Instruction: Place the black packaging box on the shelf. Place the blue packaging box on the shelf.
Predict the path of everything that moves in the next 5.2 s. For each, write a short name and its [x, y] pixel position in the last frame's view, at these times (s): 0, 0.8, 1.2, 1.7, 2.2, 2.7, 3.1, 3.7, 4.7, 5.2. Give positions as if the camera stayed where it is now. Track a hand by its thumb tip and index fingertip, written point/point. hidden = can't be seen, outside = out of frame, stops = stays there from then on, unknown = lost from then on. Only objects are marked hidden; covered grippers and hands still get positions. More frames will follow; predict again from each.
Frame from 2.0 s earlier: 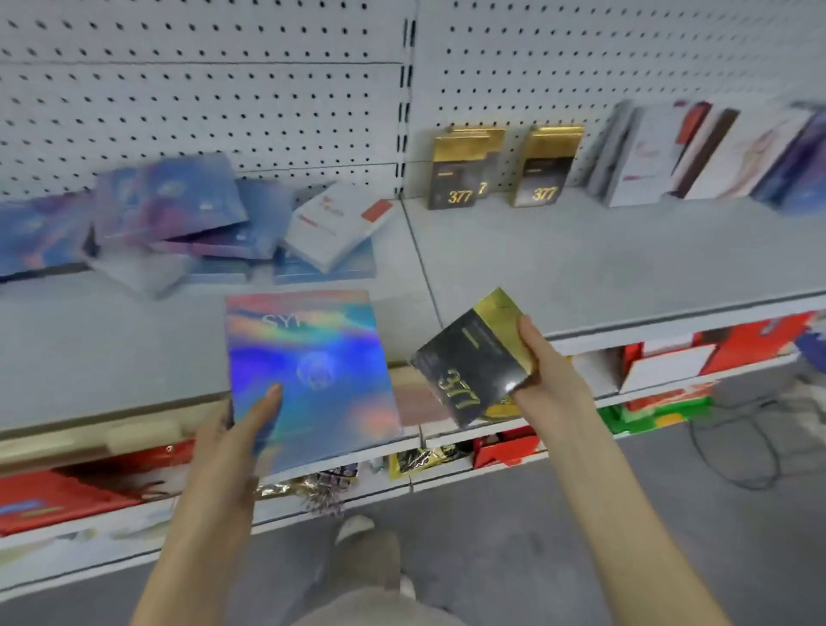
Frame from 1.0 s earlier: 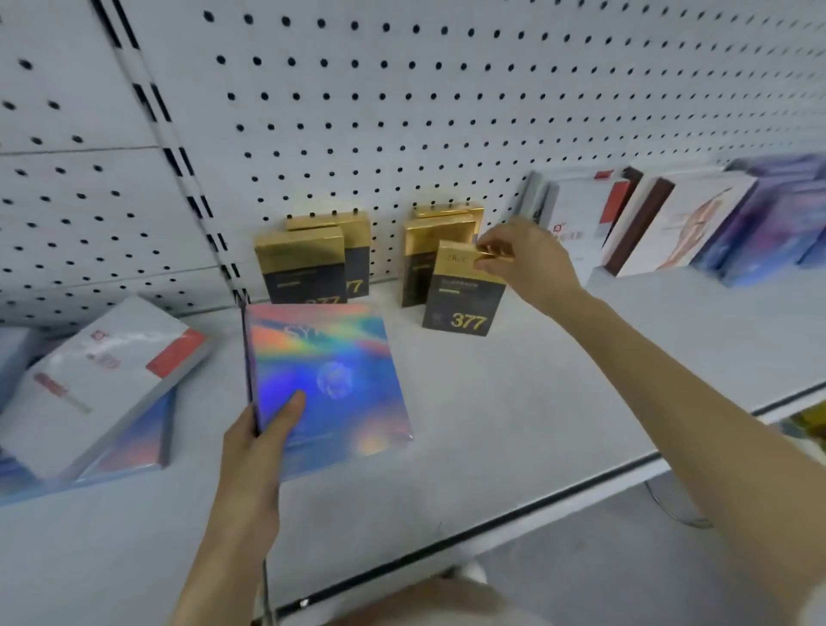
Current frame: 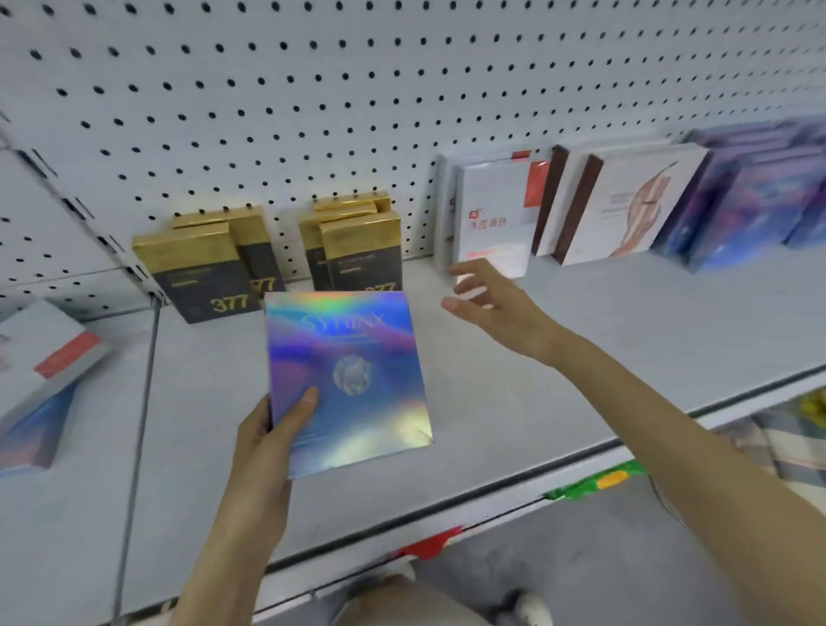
blue holographic SYRINX box: [348, 379] outside [797, 257] [767, 226] stops
left hand: [317, 397]/[324, 381] outside [767, 268]/[765, 250] [746, 234]/[720, 219] [752, 266]/[720, 257] [816, 590]/[797, 569] outside outside outside outside
right hand: [439, 301]/[446, 275] outside [824, 265]/outside [792, 227]/[807, 212] [814, 247]/[813, 232] outside outside outside outside outside

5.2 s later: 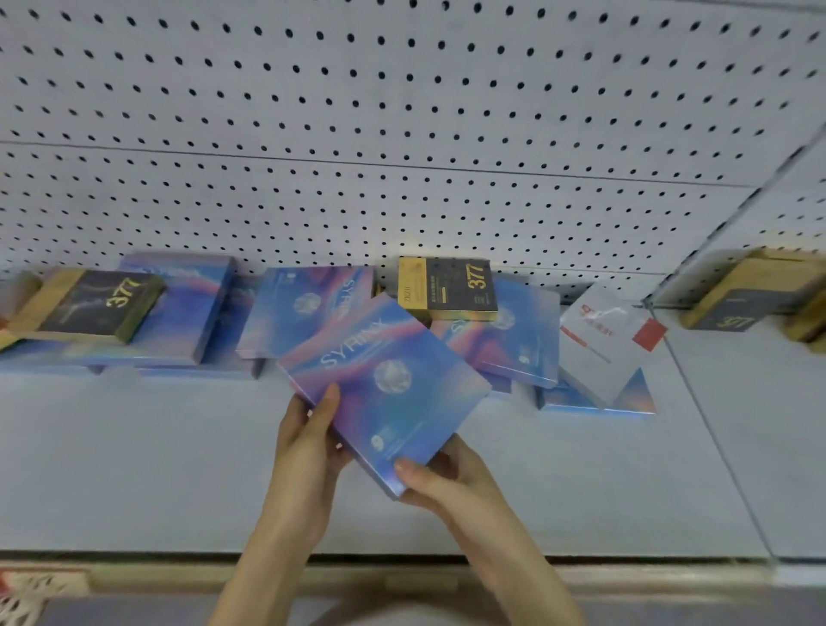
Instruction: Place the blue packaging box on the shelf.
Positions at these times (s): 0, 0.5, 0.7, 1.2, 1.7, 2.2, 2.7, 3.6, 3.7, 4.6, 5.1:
blue holographic SYRINX box: [385, 387] [330, 420] [307, 459] [295, 512] [257, 541] [427, 613] outside [697, 426] [705, 439] outside outside
black and gold 377 box: [447, 288] [444, 290] [431, 289] [433, 301] [433, 342] [639, 504] outside [802, 331] [779, 317] [755, 324] [755, 324]
left hand: [338, 387]/[341, 359] [260, 424]/[284, 405] [228, 469]/[252, 446] [203, 522]/[233, 494] [155, 550]/[198, 512] outside/[374, 601] outside [686, 417]/[693, 420] [692, 430]/[701, 433] outside outside
right hand: [394, 465]/[392, 428] [467, 293]/[480, 276] [433, 295]/[448, 264] [443, 304]/[465, 280] [433, 346]/[480, 327] [657, 515]/[628, 496] outside [816, 355]/[810, 332] [793, 339]/[791, 317] outside outside

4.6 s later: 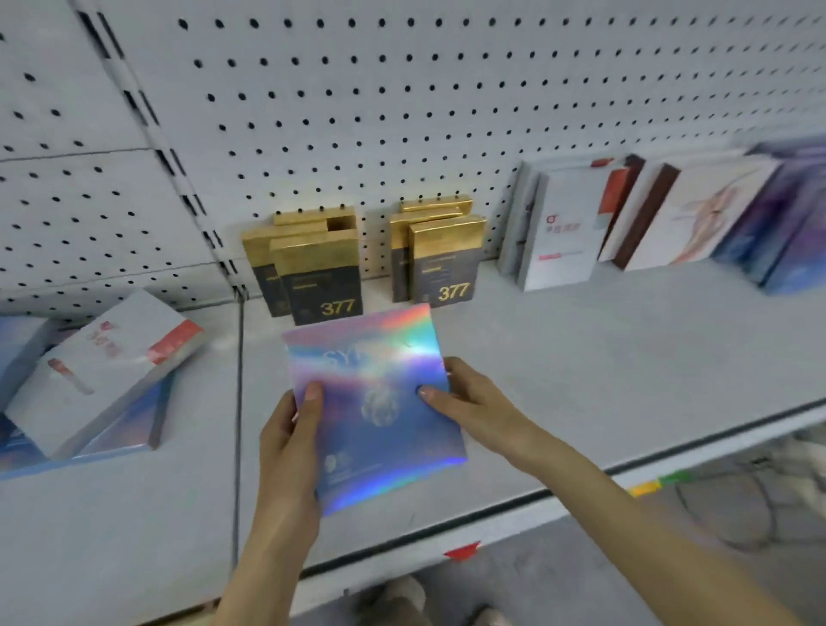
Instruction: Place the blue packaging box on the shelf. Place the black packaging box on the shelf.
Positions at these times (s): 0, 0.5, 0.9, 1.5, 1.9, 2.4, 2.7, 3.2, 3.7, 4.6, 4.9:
blue holographic SYRINX box: [377, 405] outside outside outside outside outside outside outside hidden hidden hidden
left hand: [317, 386]/[337, 391] outside/[814, 408] outside outside outside outside outside outside outside outside unknown
right hand: [424, 386]/[419, 376] outside outside outside outside outside outside outside outside outside outside

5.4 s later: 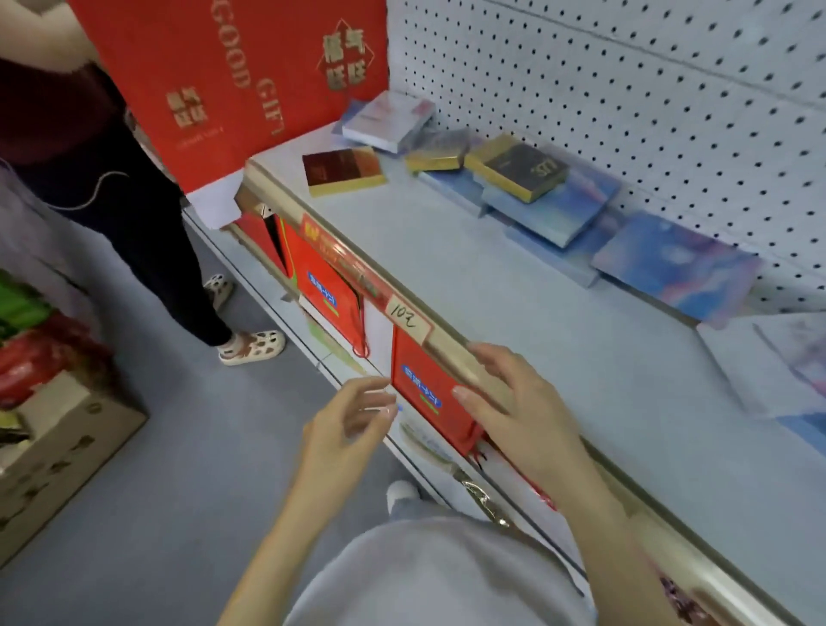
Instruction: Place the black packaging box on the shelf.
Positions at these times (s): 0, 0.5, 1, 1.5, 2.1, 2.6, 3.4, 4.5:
black and gold 377 box: [343, 170] [343, 170] [342, 172] [371, 178] [422, 223] [414, 241] [357, 447] outside
blue holographic SYRINX box: [676, 265] [676, 265] [676, 265] [676, 265] [679, 269] [640, 301] outside hidden
left hand: [393, 411]/[394, 387] [342, 217]/[343, 206] [318, 162]/[320, 146] [351, 168]/[349, 154] [404, 209]/[412, 203] [392, 233]/[405, 226] [320, 428]/[345, 422] outside
right hand: [457, 389]/[462, 348] [400, 229]/[407, 212] [345, 168]/[369, 183] [372, 187]/[392, 167] [630, 289]/[623, 286] [600, 297]/[613, 291] outside unknown

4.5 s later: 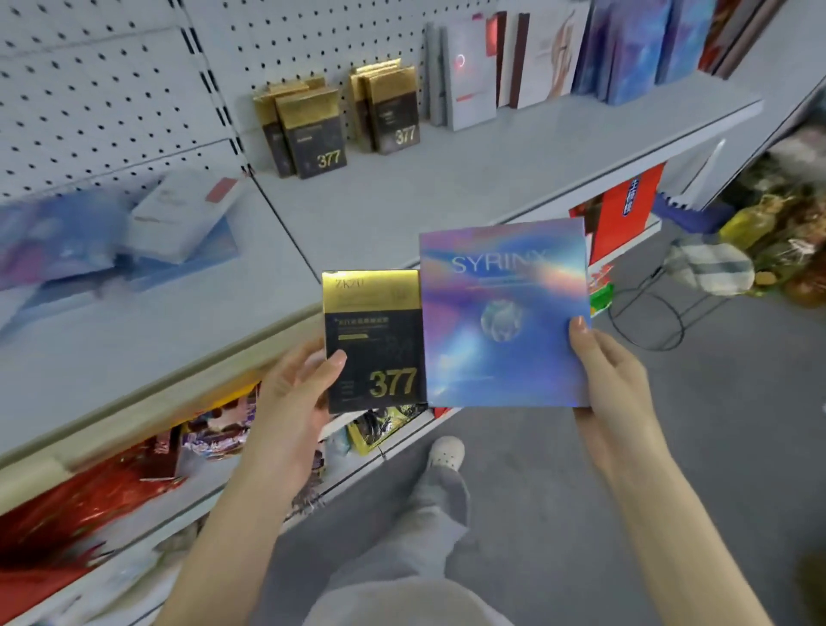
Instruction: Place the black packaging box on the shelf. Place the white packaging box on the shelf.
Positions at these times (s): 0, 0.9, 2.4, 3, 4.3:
black and gold 377 box: [374, 339] [306, 143] hidden hidden hidden
blue holographic SYRINX box: [505, 315] [440, 140] [557, 139] [656, 86] hidden
left hand: [343, 358]/[350, 335] [296, 166]/[283, 159] [542, 151]/[529, 149] [641, 101]/[641, 86] [595, 259]/[553, 267]
right hand: [570, 321]/[546, 329] [476, 113]/[464, 144] [593, 130]/[587, 133] [681, 88]/[686, 71] [594, 207]/[556, 198]

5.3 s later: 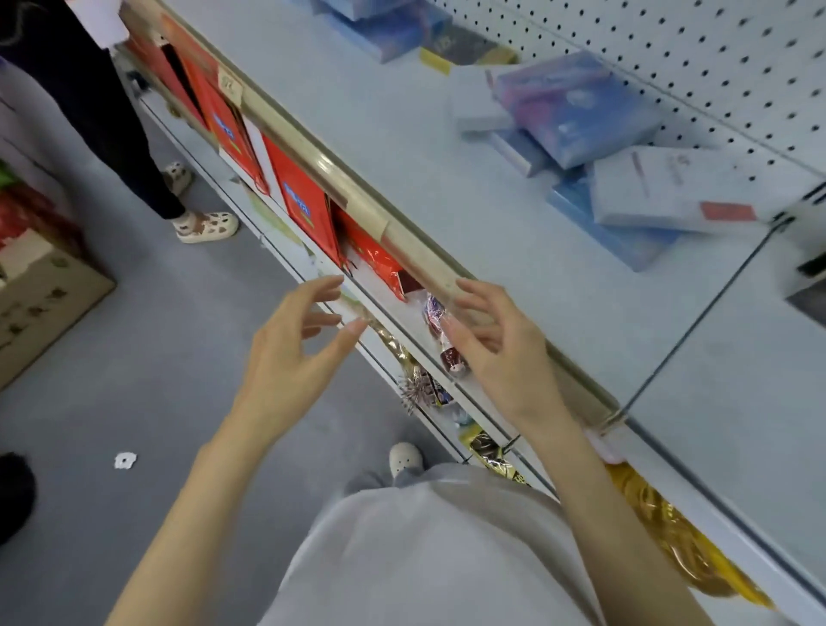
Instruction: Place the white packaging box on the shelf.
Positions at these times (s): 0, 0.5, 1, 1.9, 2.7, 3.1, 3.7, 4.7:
blue holographic SYRINX box: [577, 106] [577, 106] [579, 98] [534, 155] [656, 354] outside outside outside
white box with red corner: [480, 98] [480, 98] [480, 98] [479, 114] [518, 191] [727, 505] outside outside
left hand: [366, 316]/[350, 280] [343, 161]/[353, 141] [460, 88]/[474, 70] [458, 90]/[459, 93] [501, 156]/[516, 169] [695, 435]/[720, 449] outside outside
right hand: [440, 320]/[452, 278] [528, 167]/[541, 168] [592, 111]/[588, 139] [531, 174]/[540, 171] [677, 404]/[688, 391] outside outside outside

